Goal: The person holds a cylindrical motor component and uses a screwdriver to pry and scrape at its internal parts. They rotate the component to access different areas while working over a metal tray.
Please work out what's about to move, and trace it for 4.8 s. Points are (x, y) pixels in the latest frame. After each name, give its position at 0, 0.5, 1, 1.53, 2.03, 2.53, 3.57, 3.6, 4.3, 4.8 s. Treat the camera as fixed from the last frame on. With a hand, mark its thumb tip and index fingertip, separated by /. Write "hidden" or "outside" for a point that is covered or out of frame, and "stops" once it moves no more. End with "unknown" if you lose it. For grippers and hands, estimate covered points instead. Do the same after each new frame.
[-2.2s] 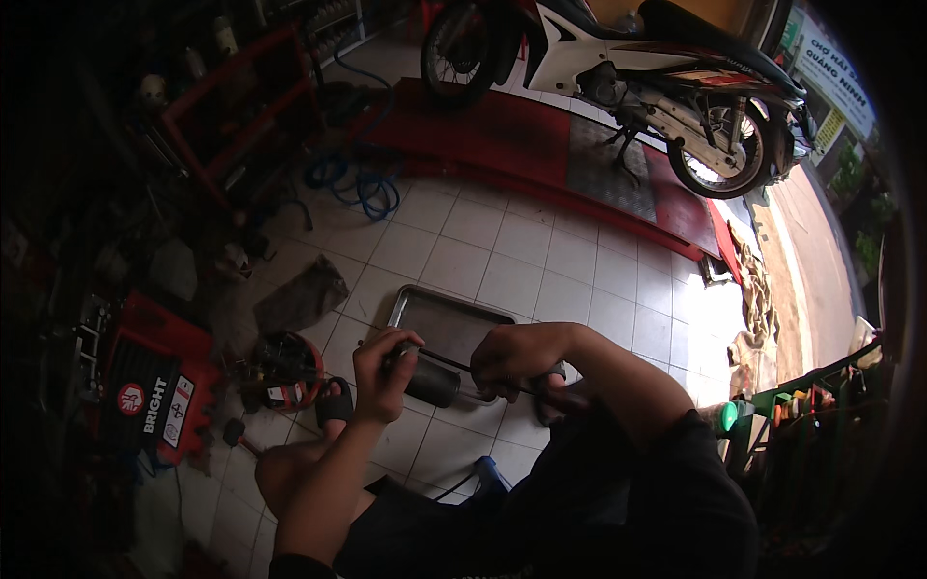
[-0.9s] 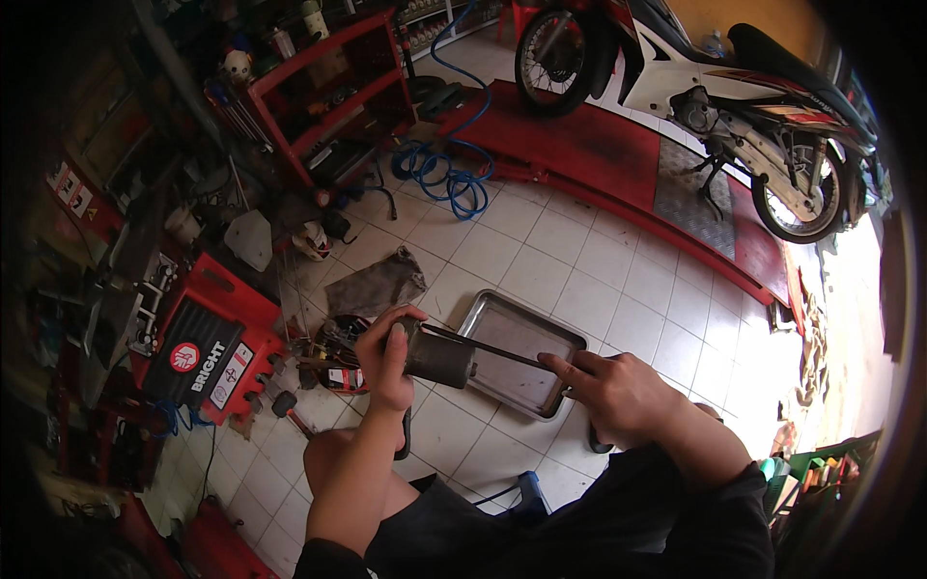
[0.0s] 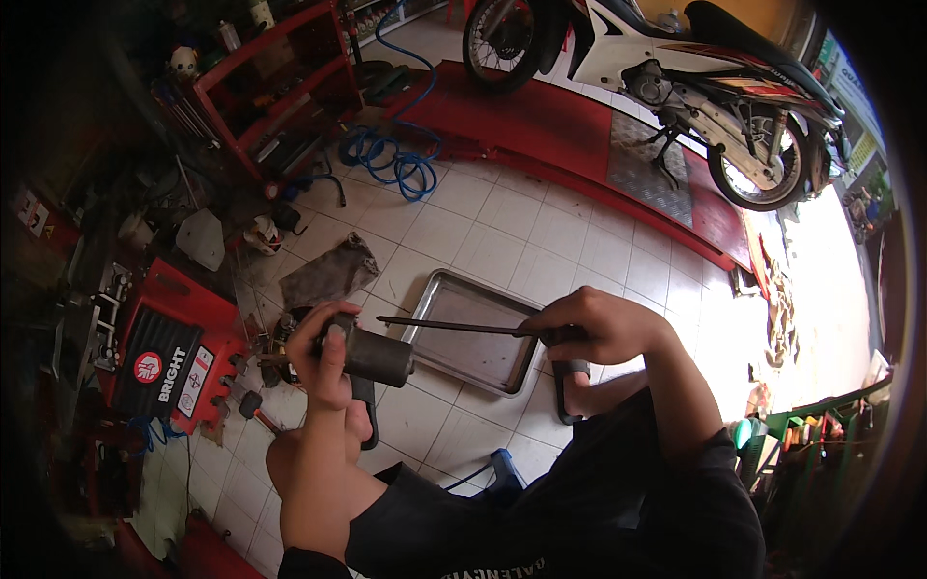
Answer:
cylindrical starter motor: (371, 355) (326, 313) (326, 316) (346, 318) (399, 310) (418, 322) stops
long red-handled screwdriver: (507, 331) (511, 330) (495, 370) (514, 311) (495, 290) (456, 293) (483, 296) stops
left hand: (332, 341)/(352, 315) (295, 307)/(324, 294) (293, 299)/(331, 285) (299, 285)/(345, 273) (345, 293)/(384, 282) (359, 296)/(403, 289) stops
right hand: (556, 353)/(523, 329) (507, 348)/(517, 346) (507, 383)/(510, 380) (509, 340)/(514, 337) (441, 358)/(453, 342) (426, 361)/(450, 341) (426, 361)/(443, 343) stops

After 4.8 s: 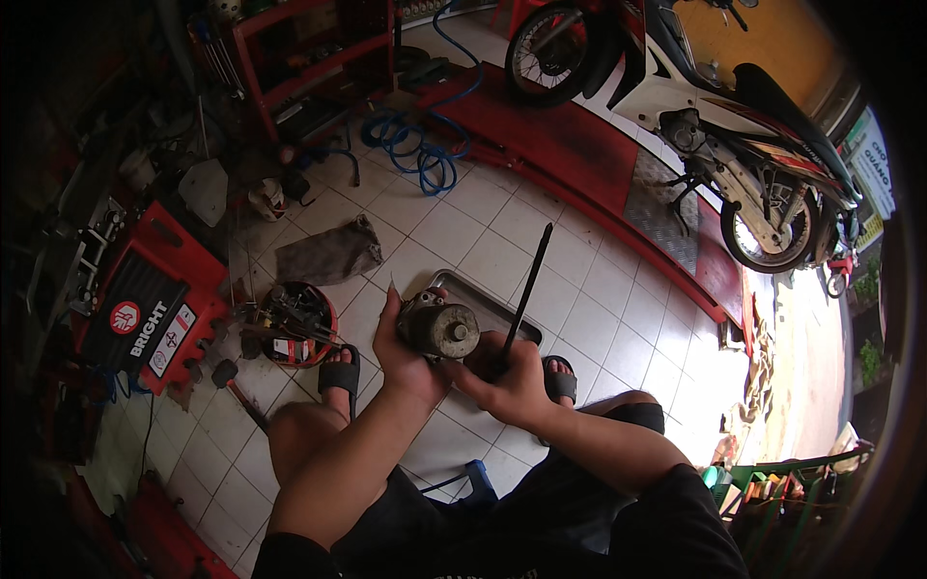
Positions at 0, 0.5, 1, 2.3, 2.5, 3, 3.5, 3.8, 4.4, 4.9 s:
cylindrical starter motor: (440, 329) (446, 332) (454, 332) (462, 335) (461, 336) (461, 337) (459, 337) (459, 337) (392, 303) (388, 304)
long red-handled screwdriver: (519, 316) (514, 317) (518, 318) (512, 313) (511, 312) (512, 312) (508, 313) (511, 313) (576, 291) (600, 314)
left hand: (382, 292)/(432, 292) (386, 293)/(434, 292) (393, 291)/(441, 293) (401, 292)/(447, 296) (398, 292)/(444, 296) (400, 293)/(446, 297) (397, 294)/(443, 298) (397, 293)/(443, 297) (340, 281)/(377, 272) (337, 282)/(371, 277)
right hand: (451, 366)/(464, 360) (453, 364)/(469, 360) (457, 366)/(466, 354) (462, 369)/(467, 357) (460, 371)/(466, 356) (459, 372)/(465, 357) (459, 375)/(465, 359) (459, 373)/(466, 361) (614, 298)/(562, 257) (598, 328)/(570, 295)

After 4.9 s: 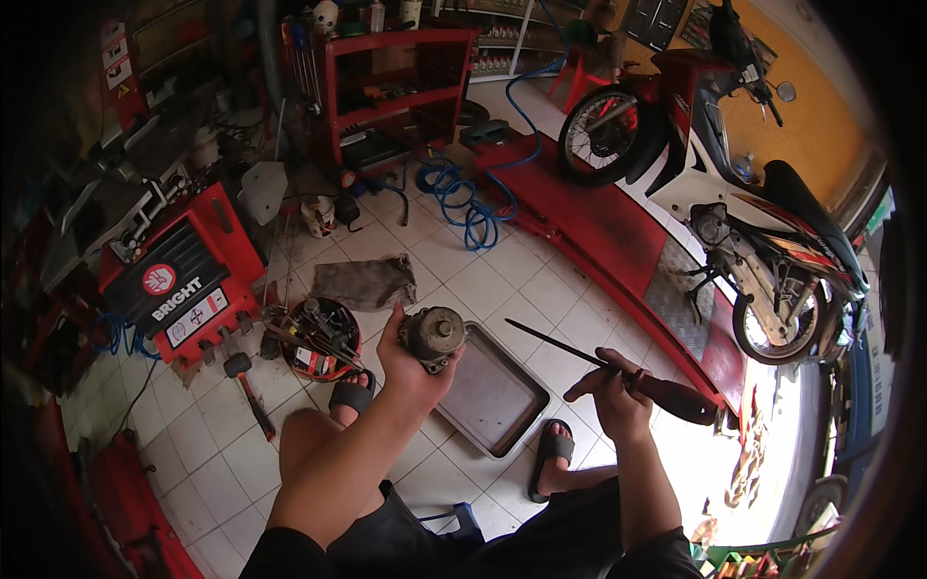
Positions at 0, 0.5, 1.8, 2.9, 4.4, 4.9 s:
cylindrical starter motor: (433, 336) (449, 352) (479, 385) (487, 383) (492, 388) (495, 391)
long red-handled screwdriver: (616, 371) (606, 390) (598, 398) (601, 389) (604, 396) (607, 412)
left hand: (391, 307)/(424, 309) (411, 318)/(440, 324) (440, 346)/(472, 355) (454, 354)/(482, 357) (460, 356)/(489, 359) (463, 352)/(489, 361)
right hand: (612, 383)/(593, 353) (573, 395)/(574, 387) (552, 402)/(559, 382) (561, 394)/(561, 357) (537, 408)/(564, 369) (546, 438)/(538, 421)

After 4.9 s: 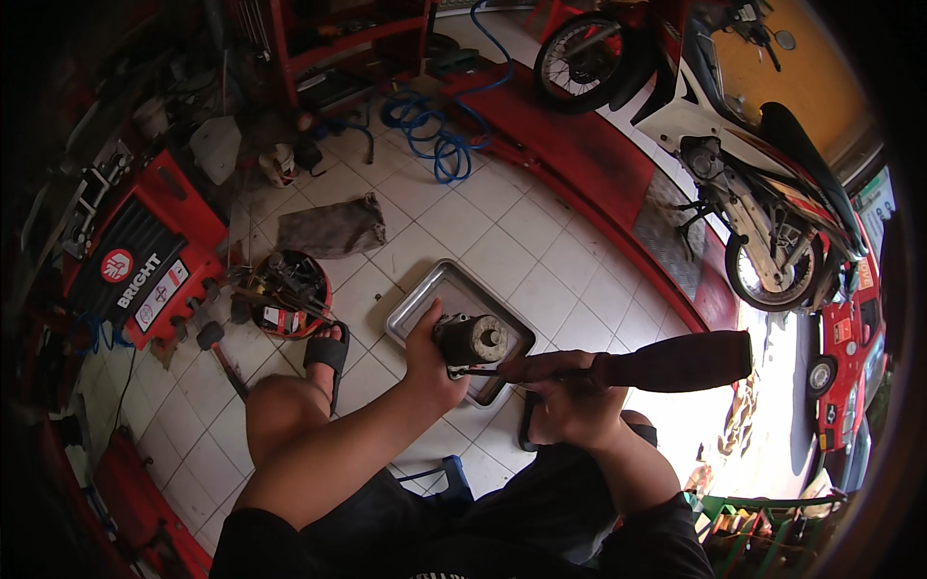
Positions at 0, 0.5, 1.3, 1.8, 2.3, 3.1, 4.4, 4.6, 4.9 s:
cylindrical starter motor: (471, 342) (462, 348) (488, 377) (476, 375) (471, 385) (464, 335) (417, 298) (412, 297) (404, 303)
long red-handled screwdriver: (601, 371) (595, 398) (595, 452) (583, 456) (576, 472) (590, 442) (534, 331) (486, 339) (499, 340)
left hand: (431, 299)/(462, 308) (428, 308)/(465, 321) (455, 319)/(474, 339) (450, 311)/(464, 326) (445, 323)/(454, 329) (420, 277)/(442, 288) (371, 265)/(401, 274) (363, 265)/(398, 268) (344, 265)/(383, 263)
right hand: (530, 400)/(520, 381) (527, 467)/(555, 305) (626, 474)/(620, 456) (626, 473)/(617, 463) (595, 504)/(603, 469) (615, 472)/(621, 442) (494, 345)/(493, 344) (474, 350)/(480, 348) (470, 369)/(474, 366)

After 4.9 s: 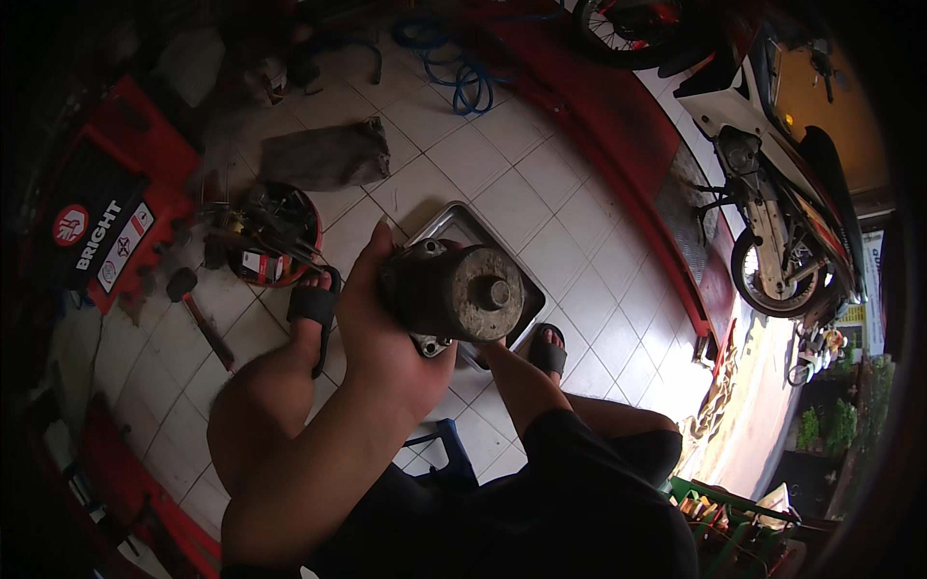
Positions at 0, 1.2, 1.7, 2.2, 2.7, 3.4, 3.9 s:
cylindrical starter motor: (452, 294) (548, 441) (552, 457) (562, 484) (548, 476) (517, 459) (518, 466)
long red-handled screwdriver: (523, 313) (706, 396) (707, 402) (693, 431) (601, 497) (548, 499) (555, 497)
left hand: (366, 231)/(423, 231) (563, 482)/(576, 410) (556, 498)/(576, 414) (557, 522)/(580, 455) (547, 505)/(565, 444) (533, 489)/(522, 432) (539, 465)/(527, 434)
right hand: (473, 325)/(475, 322) (599, 438)/(607, 420) (622, 434)/(624, 423) (601, 473)/(611, 463) (578, 469)/(591, 454) (568, 448)/(576, 443) (563, 464)/(580, 447)

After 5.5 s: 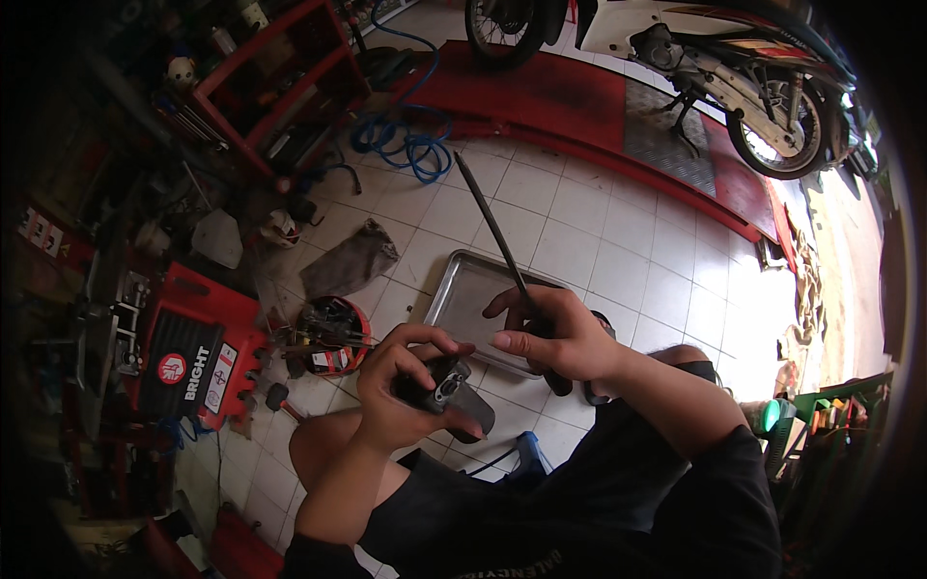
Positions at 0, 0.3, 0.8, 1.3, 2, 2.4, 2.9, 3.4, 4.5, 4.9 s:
cylindrical starter motor: (452, 398) (431, 391) (428, 395) (428, 400) (451, 391) (455, 381) (452, 384) (452, 381) (468, 387) (466, 389)
long red-handled screwdriver: (519, 282) (516, 277) (528, 282) (605, 247) (616, 240) (648, 275) (642, 299) (644, 305) (634, 285) (628, 273)
left hand: (479, 430)/(430, 376) (462, 416)/(400, 375) (457, 423)/(396, 379) (455, 434)/(398, 380) (476, 412)/(431, 367) (483, 398)/(440, 363) (481, 398)/(438, 362) (481, 393)/(439, 358) (495, 394)/(454, 359) (490, 396)/(450, 361)
right hand: (499, 338)/(497, 313) (495, 326)/(493, 312) (523, 289)/(512, 259) (601, 260)/(545, 229) (611, 248)/(612, 224) (604, 297)/(614, 286) (582, 320)/(592, 312) (573, 326)/(587, 321) (555, 335)/(537, 273) (560, 314)/(531, 294)

